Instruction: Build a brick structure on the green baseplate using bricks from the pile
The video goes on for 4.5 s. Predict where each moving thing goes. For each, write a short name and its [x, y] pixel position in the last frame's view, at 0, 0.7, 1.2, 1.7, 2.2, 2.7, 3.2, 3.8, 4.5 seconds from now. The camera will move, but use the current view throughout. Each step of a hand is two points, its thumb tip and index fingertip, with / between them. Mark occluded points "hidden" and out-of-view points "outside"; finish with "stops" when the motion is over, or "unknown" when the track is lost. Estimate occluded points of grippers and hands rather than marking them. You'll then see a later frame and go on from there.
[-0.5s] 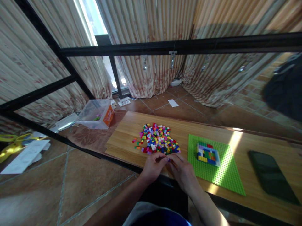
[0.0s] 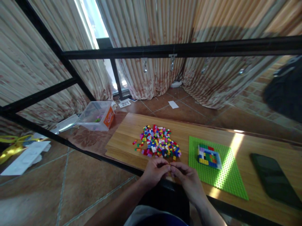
small lime green brick: hidden hidden [155, 133] [170, 148] [179, 155] [232, 169] [216, 155] [220, 154] [214, 153]
left hand: [172, 166]/[170, 168] [159, 143]/[160, 137] [156, 136]/[158, 136] [172, 149]/[171, 148] [171, 149]/[171, 152] [164, 146]/[167, 144] [166, 146]/[167, 142] [205, 166]/[205, 154] [215, 171]/[214, 155]
right hand: [171, 168]/[169, 166] [172, 152]/[168, 150] [175, 153]/[172, 151] [171, 151]/[171, 145] [180, 159]/[179, 151] [230, 171]/[231, 166] [218, 159]/[216, 154] [221, 156]/[220, 151] [215, 150]/[216, 151]

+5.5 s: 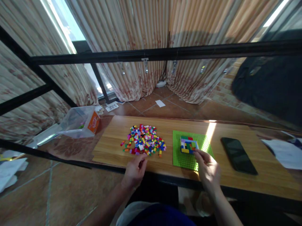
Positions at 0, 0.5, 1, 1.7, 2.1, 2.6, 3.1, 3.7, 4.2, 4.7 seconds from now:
small pale brick: hidden hidden [158, 153] [203, 147] [197, 143] [199, 143] [198, 143] hidden hidden hidden
left hand: [146, 161]/[148, 157] [123, 146]/[122, 141] [127, 146]/[125, 141] stops
right hand: [195, 154]/[194, 152] [162, 159]/[160, 157] [159, 153]/[160, 154] [202, 146]/[199, 148] [198, 141]/[196, 145] [200, 140]/[197, 147] [197, 139]/[197, 146] [207, 140]/[202, 144] [168, 149]/[165, 145] [162, 146]/[160, 147]

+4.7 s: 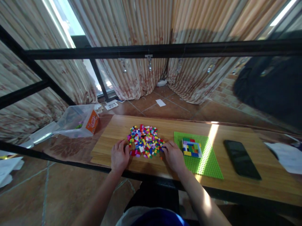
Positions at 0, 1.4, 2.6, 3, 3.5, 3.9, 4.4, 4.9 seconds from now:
small orange brick: [161, 158] [161, 158] [161, 158] [161, 159] [177, 157] [205, 154] [200, 153] [203, 152]
small lilac brick: [163, 148] [202, 151] [199, 154] [199, 154] [199, 154] [199, 154] hidden hidden
right hand: [164, 147]/[161, 149] [204, 146]/[200, 151] [209, 150]/[203, 152] [165, 159]/[163, 158] [177, 158]/[176, 157] [206, 157]/[205, 154] [201, 152]/[204, 148] [204, 150]/[206, 148]

